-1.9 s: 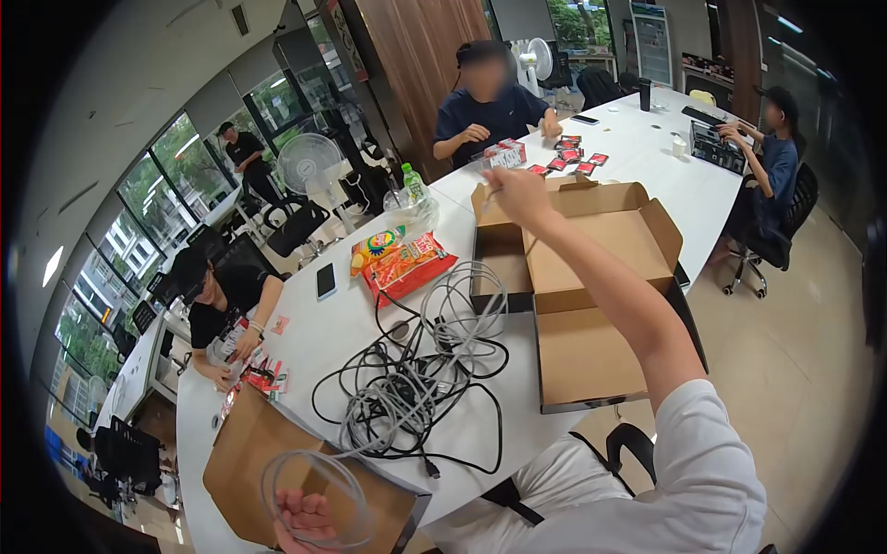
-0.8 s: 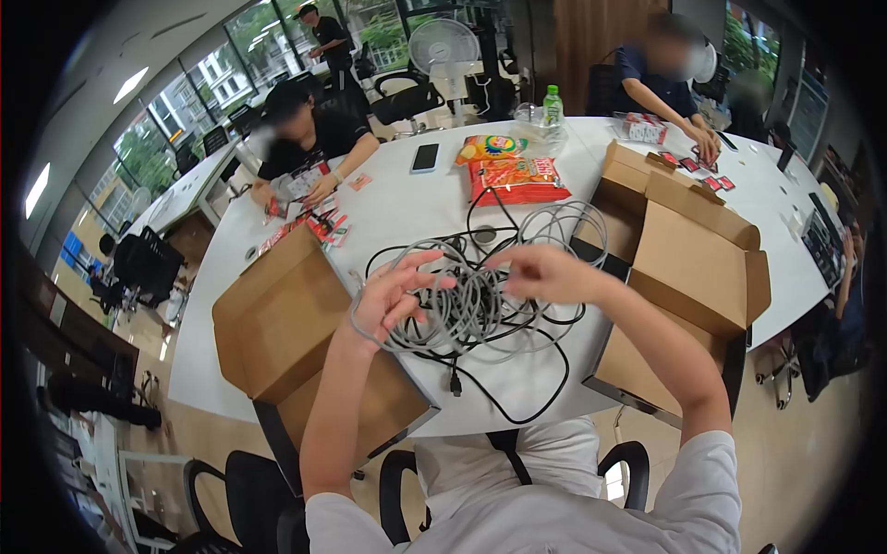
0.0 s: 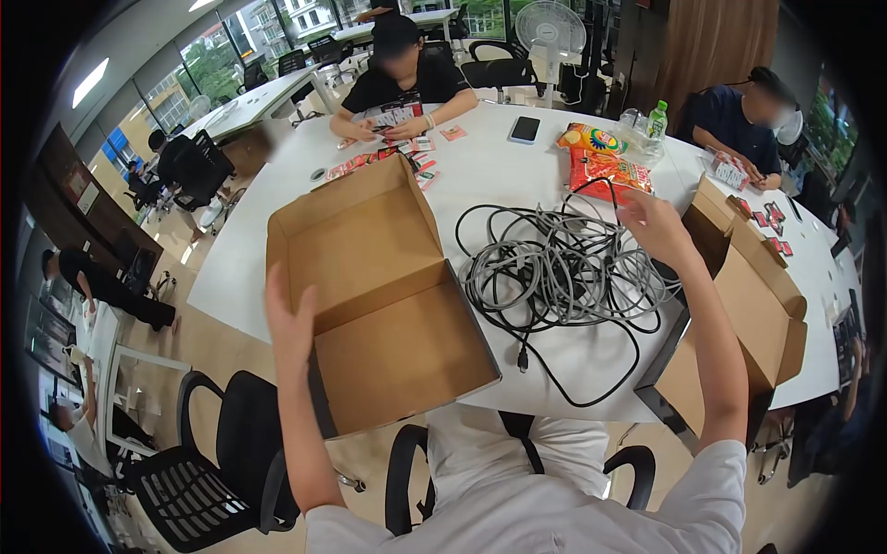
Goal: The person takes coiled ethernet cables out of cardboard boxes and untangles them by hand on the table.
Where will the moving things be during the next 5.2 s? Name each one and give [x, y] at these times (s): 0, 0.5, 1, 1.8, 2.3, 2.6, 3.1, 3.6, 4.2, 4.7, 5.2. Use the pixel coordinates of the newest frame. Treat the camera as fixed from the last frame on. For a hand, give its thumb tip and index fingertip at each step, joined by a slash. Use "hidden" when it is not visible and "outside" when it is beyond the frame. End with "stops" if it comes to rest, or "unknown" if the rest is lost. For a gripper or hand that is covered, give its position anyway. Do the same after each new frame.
empty open cardboard box: [377, 298] [371, 304] [298, 365] [254, 389] [239, 337] [245, 297] [256, 260] [225, 265] stops
TP-Link switch box with cables: hidden hidden [364, 252] [345, 252] [408, 245] [411, 251] [365, 296] [356, 310] [360, 317] [367, 321] [294, 328]
left hand: [310, 289]/[280, 269] [302, 345]/[288, 319] [250, 426]/[229, 399] [229, 451]/[209, 433] [208, 386]/[197, 369] [212, 343]/[208, 328] [216, 307]/[208, 309] [263, 367]/[263, 361] [309, 404]/[315, 396] [313, 407]/[321, 399] [237, 403]/[217, 368]
right hand: [618, 215]/[624, 198] [484, 267]/[492, 244] [414, 289]/[398, 248] [391, 268]/[368, 228] [480, 244]/[437, 211] [484, 255]/[442, 222] [439, 311]/[391, 280] [423, 346]/[384, 315] [410, 368]/[377, 337] [410, 358]/[379, 335] [371, 324]/[325, 290]

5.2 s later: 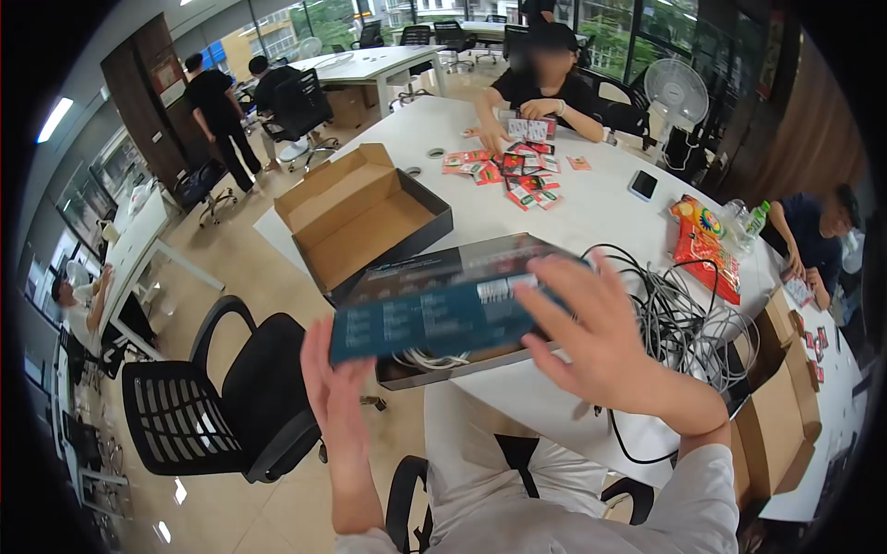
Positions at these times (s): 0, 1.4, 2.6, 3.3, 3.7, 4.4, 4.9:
TP-Link switch box with cables: [450, 316] [440, 269] [458, 264] stops
white ethernet cable: hidden [461, 334] [518, 373] [596, 380] [615, 387] [615, 405] [564, 414]
left hand: [341, 376]/[314, 322] [361, 281]/[361, 260] [473, 332]/[491, 350] [572, 350]/[573, 364] [589, 350]/[593, 369] [599, 385]/[608, 391] [543, 392]/[556, 388]
right hand: [545, 339]/[526, 293] [520, 416]/[508, 407] [591, 357]/[566, 342] [621, 392]/[611, 360] [656, 393]/[634, 369] [624, 398]/[634, 365] [574, 403]/[574, 392]

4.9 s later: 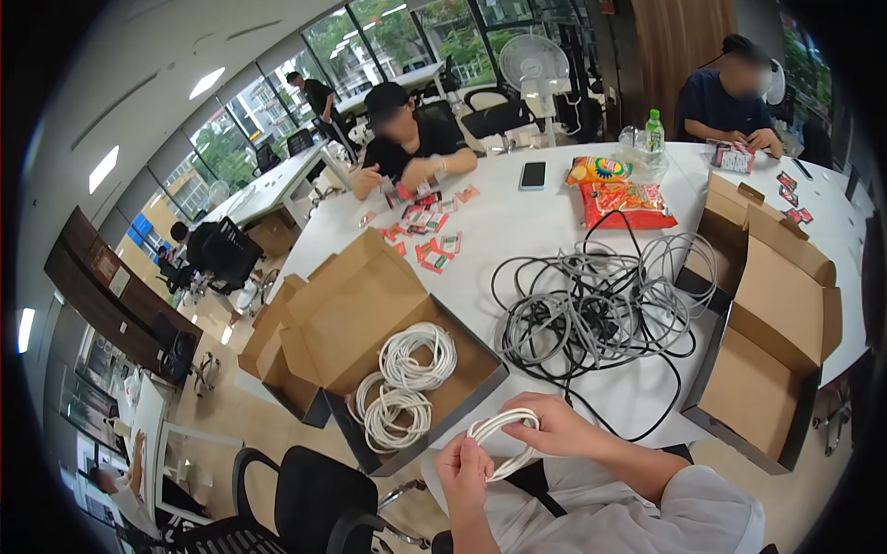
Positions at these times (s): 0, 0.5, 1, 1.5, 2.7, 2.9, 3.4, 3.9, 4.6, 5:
white ethernet cable: [502, 443] [482, 449] [530, 423] [591, 417] [605, 382] [592, 384] [601, 364] [616, 367] [626, 359] [616, 315]
left hand: [462, 436]/[482, 426] [454, 459]/[462, 435] [536, 448]/[539, 426] [566, 424]/[571, 401] [588, 402]/[587, 377] [558, 409]/[571, 397] [559, 397]/[555, 379] [586, 386]/[585, 370] [595, 371]/[601, 364] [599, 318]/[557, 275]
right hand: [507, 430]/[505, 419] [490, 441]/[475, 413] [530, 421]/[516, 403] [602, 418]/[599, 405] [612, 380]/[610, 365] [597, 372]/[594, 351] [612, 361]/[614, 340] [633, 376]/[625, 348] [650, 385]/[635, 372] [654, 358]/[642, 334]

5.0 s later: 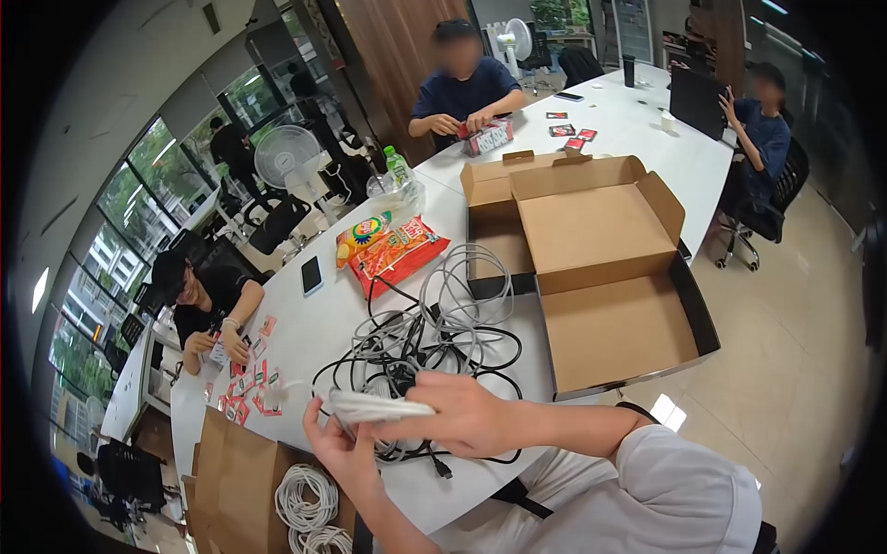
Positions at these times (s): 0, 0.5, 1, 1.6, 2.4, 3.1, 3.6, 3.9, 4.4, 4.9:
white ethernet cable: [377, 407] [351, 281] [327, 340] [331, 340] [326, 354] [340, 342] [320, 326] [295, 329] [303, 334] [315, 340]
left hand: [371, 413]/[319, 396] [348, 439]/[331, 430] [255, 348]/[261, 325] [308, 376]/[298, 343] [314, 370]/[281, 340] [314, 339]/[333, 327] [309, 345]/[292, 326] [288, 357]/[273, 353] [293, 365]/[273, 352] [296, 366]/[276, 346]
right hand: [426, 430]/[383, 429] [403, 255]/[381, 250] [357, 300]/[335, 310] [362, 300]/[345, 299] [352, 329]/[334, 334] [349, 302]/[341, 293] [334, 314]/[331, 284] [356, 286]/[349, 267] [339, 305]/[333, 296] [324, 338]/[317, 333]

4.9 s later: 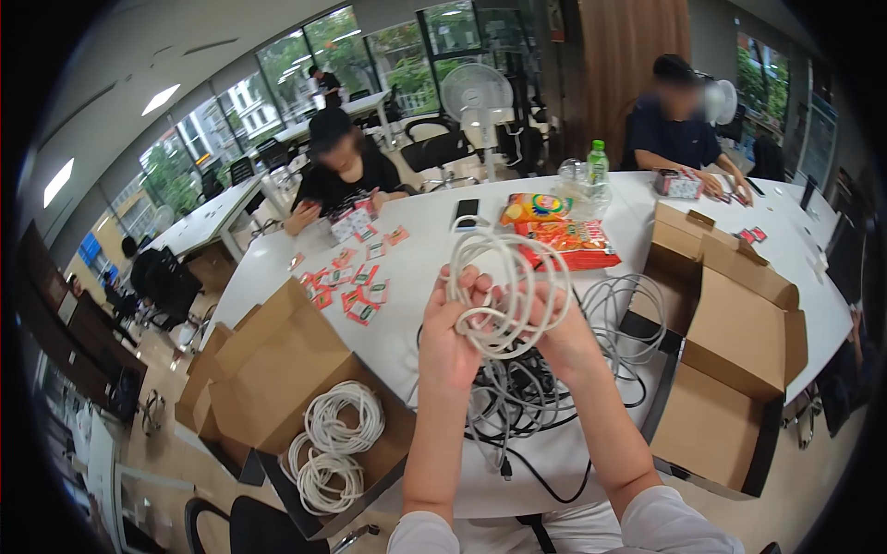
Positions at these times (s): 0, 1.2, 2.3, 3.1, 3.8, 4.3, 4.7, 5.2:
white ethernet cable: [509, 294] [563, 267] [533, 298] [515, 311] [484, 329] [465, 267] [530, 337] [511, 328]
left hand: [470, 308]/[458, 275] [509, 315]/[477, 264] [425, 325]/[427, 316] [492, 289]/[504, 284] [428, 292]/[456, 277] [396, 273]/[415, 267] [308, 301]/[310, 281] [396, 279]/[413, 273]
right hand: [524, 298]/[510, 287] [580, 288]/[601, 231] [558, 275]/[547, 268] [555, 280]/[544, 288] [540, 313]/[520, 315] [601, 257]/[581, 285] [751, 297]/[730, 292] [582, 300]/[600, 245]

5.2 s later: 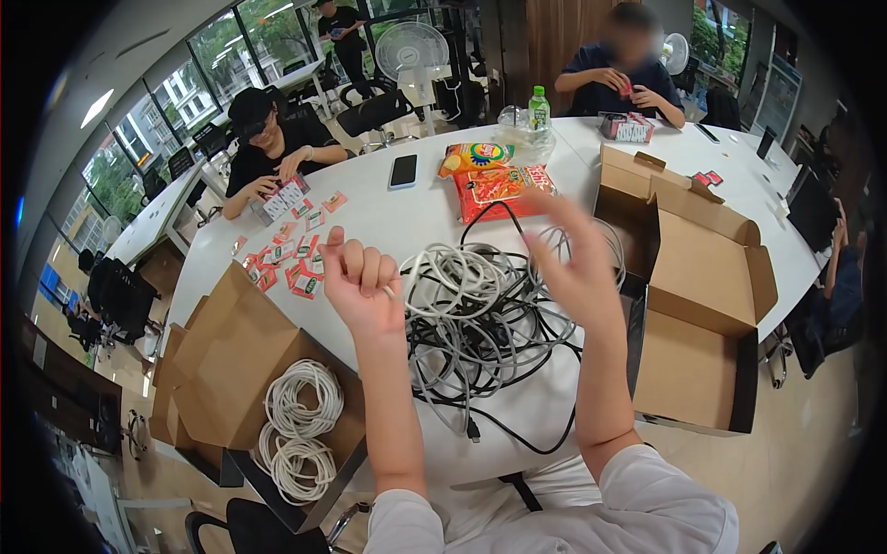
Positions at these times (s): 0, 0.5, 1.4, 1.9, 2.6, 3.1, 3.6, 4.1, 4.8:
white ethernet cable: [450, 281] [430, 282] [449, 264] [439, 249] [466, 265] [447, 248] [418, 246] [488, 301] [526, 329]
left hand: [322, 244]/[337, 234] [275, 280]/[286, 265] [411, 250]/[414, 244] [382, 244]/[387, 238] [412, 245]/[411, 236] [381, 240]/[380, 232] [336, 251]/[338, 249] [477, 336]/[476, 254] [480, 359]/[491, 272]
right hand: [525, 244]/[540, 181] [471, 278]/[478, 248] [631, 193]/[629, 174] [564, 207]/[528, 222] [537, 207]/[522, 211] [562, 197]/[553, 191] [659, 194]/[664, 184] [539, 239]/[532, 212] [746, 429]/[762, 428]

